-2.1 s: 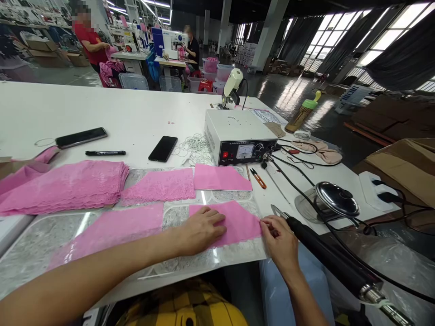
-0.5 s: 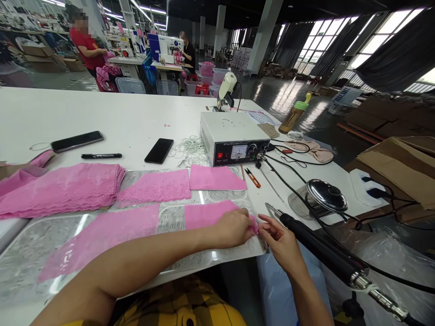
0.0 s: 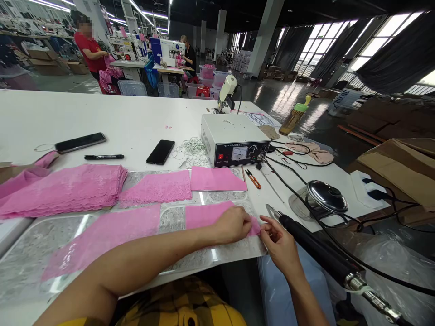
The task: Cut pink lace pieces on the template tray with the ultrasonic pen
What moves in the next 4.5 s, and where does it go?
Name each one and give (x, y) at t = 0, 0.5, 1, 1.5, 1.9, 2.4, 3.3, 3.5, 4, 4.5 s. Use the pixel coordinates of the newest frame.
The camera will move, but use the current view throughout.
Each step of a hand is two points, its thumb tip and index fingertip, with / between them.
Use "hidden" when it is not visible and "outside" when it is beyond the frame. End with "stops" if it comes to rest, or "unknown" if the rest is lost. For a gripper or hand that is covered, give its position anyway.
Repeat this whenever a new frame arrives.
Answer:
sheer pink fabric piece: (215, 217) (220, 225) (169, 210) (121, 235) (111, 240) (108, 239) (111, 246) (120, 234) stops
left hand: (247, 225)/(249, 234) (177, 201)/(174, 208) (151, 195)/(146, 203) (65, 250)/(66, 262) (48, 253)/(56, 267) (51, 245)/(65, 251) (64, 272)/(82, 259) (106, 273)/(123, 248) (111, 271)/(132, 246) (161, 251)/(178, 245)
right hand: (260, 228)/(258, 218) (260, 238)/(260, 229) (182, 234)/(185, 228) (166, 223)/(169, 223) (161, 215)/(169, 218) (156, 233)/(160, 239) (153, 247)/(155, 254) (156, 247)/(157, 255) (187, 236)/(184, 240) (252, 235)/(249, 230)

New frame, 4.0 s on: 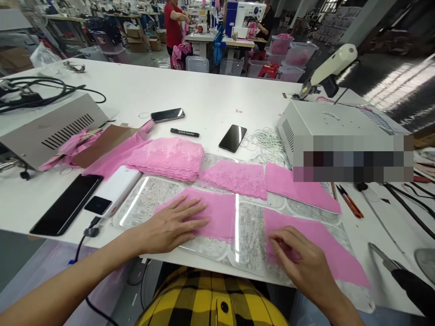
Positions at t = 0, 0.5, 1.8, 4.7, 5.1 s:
black ultrasonic pen: (419, 294) (419, 294) (419, 294) outside outside
left hand: (195, 236)/(213, 223) (241, 240)/(258, 242) (293, 257)/(302, 253) (269, 236)/(264, 239) (308, 259)/(327, 255)
right hand: (274, 239)/(268, 242) (359, 275)/(354, 266) (368, 280)/(364, 268) outside outside

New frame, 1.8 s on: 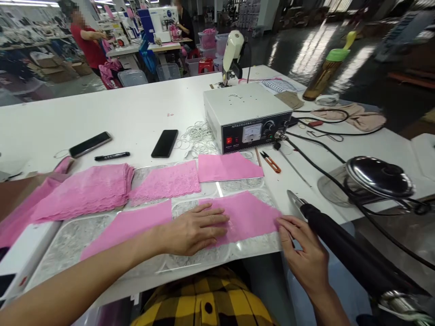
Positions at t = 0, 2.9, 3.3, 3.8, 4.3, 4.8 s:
black ultrasonic pen: (353, 256) (356, 246) (372, 250) (385, 247) (412, 279) (401, 274)
left hand: (217, 242)/(229, 232) (195, 233)/(199, 235) (235, 236)/(252, 224) (237, 239)/(256, 226) stops
right hand: (282, 229)/(276, 221) (327, 227)/(370, 216) (341, 228)/(375, 219) (354, 226)/(385, 218) (425, 285)/(406, 259) (408, 278)/(395, 254)

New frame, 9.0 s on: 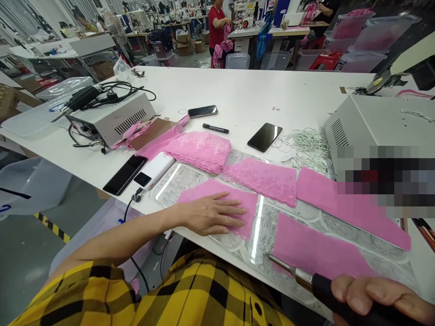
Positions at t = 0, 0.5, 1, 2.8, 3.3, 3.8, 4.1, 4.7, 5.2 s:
black ultrasonic pen: hidden hidden (331, 277) hidden hidden (209, 203) (191, 192) (184, 193) (195, 185)
left hand: (228, 234)/(244, 225) (225, 239)/(241, 230) (225, 240)/(241, 230) (193, 203)/(203, 197) (171, 199)/(188, 198) (174, 200)/(190, 198) (175, 201)/(190, 199) (176, 202)/(189, 199) (171, 200)/(184, 200)

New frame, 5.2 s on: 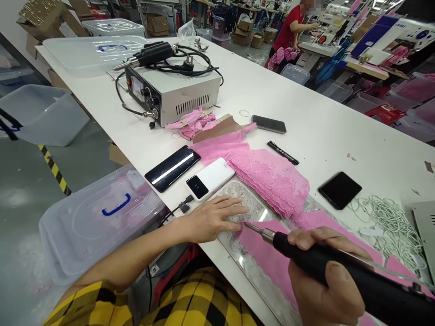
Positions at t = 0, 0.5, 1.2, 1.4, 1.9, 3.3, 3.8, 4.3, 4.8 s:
black ultrasonic pen: (340, 270) (339, 271) outside outside (432, 293) outside outside outside outside
left hand: (221, 221)/(239, 229) (220, 220)/(239, 229) (268, 248)/(284, 245) (272, 249)/(282, 244) (277, 253)/(284, 245) (274, 249)/(284, 242) (276, 247)/(286, 243) stops
right hand: (330, 263)/(331, 249) (318, 252)/(322, 244) (413, 276)/(422, 267) (393, 262)/(401, 254) (382, 257)/(392, 249) (411, 264)/(421, 258) outside outside outside

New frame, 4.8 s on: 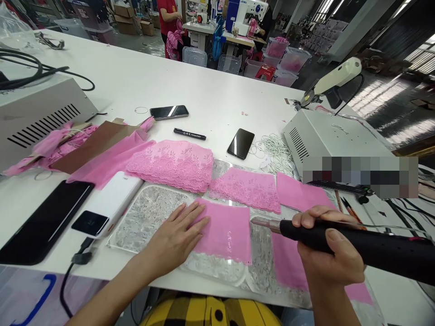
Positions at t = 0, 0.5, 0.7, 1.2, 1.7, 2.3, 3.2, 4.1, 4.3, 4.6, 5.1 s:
black ultrasonic pen: (353, 243) (354, 243) (357, 249) (358, 264) (340, 241) (307, 224) (287, 216) (244, 209) (240, 208) (236, 208) (225, 215)
left hand: (198, 231)/(210, 218) (199, 231)/(211, 218) (199, 231)/(211, 218) (199, 232)/(210, 218) (200, 233)/(210, 219) (202, 234)/(210, 220) (204, 236)/(210, 221) (163, 263)/(171, 247) (163, 263)/(170, 246) (165, 264)/(170, 247) (160, 267)/(166, 249)
right hand: (328, 230)/(325, 220) (319, 227)/(317, 221) (328, 236)/(325, 226) (332, 252)/(326, 240) (313, 228)/(310, 218) (281, 212)/(282, 206) (261, 206)/(263, 201) (224, 201)/(225, 194) (221, 202)/(222, 195) (221, 203)/(222, 198) (209, 209)/(211, 203)

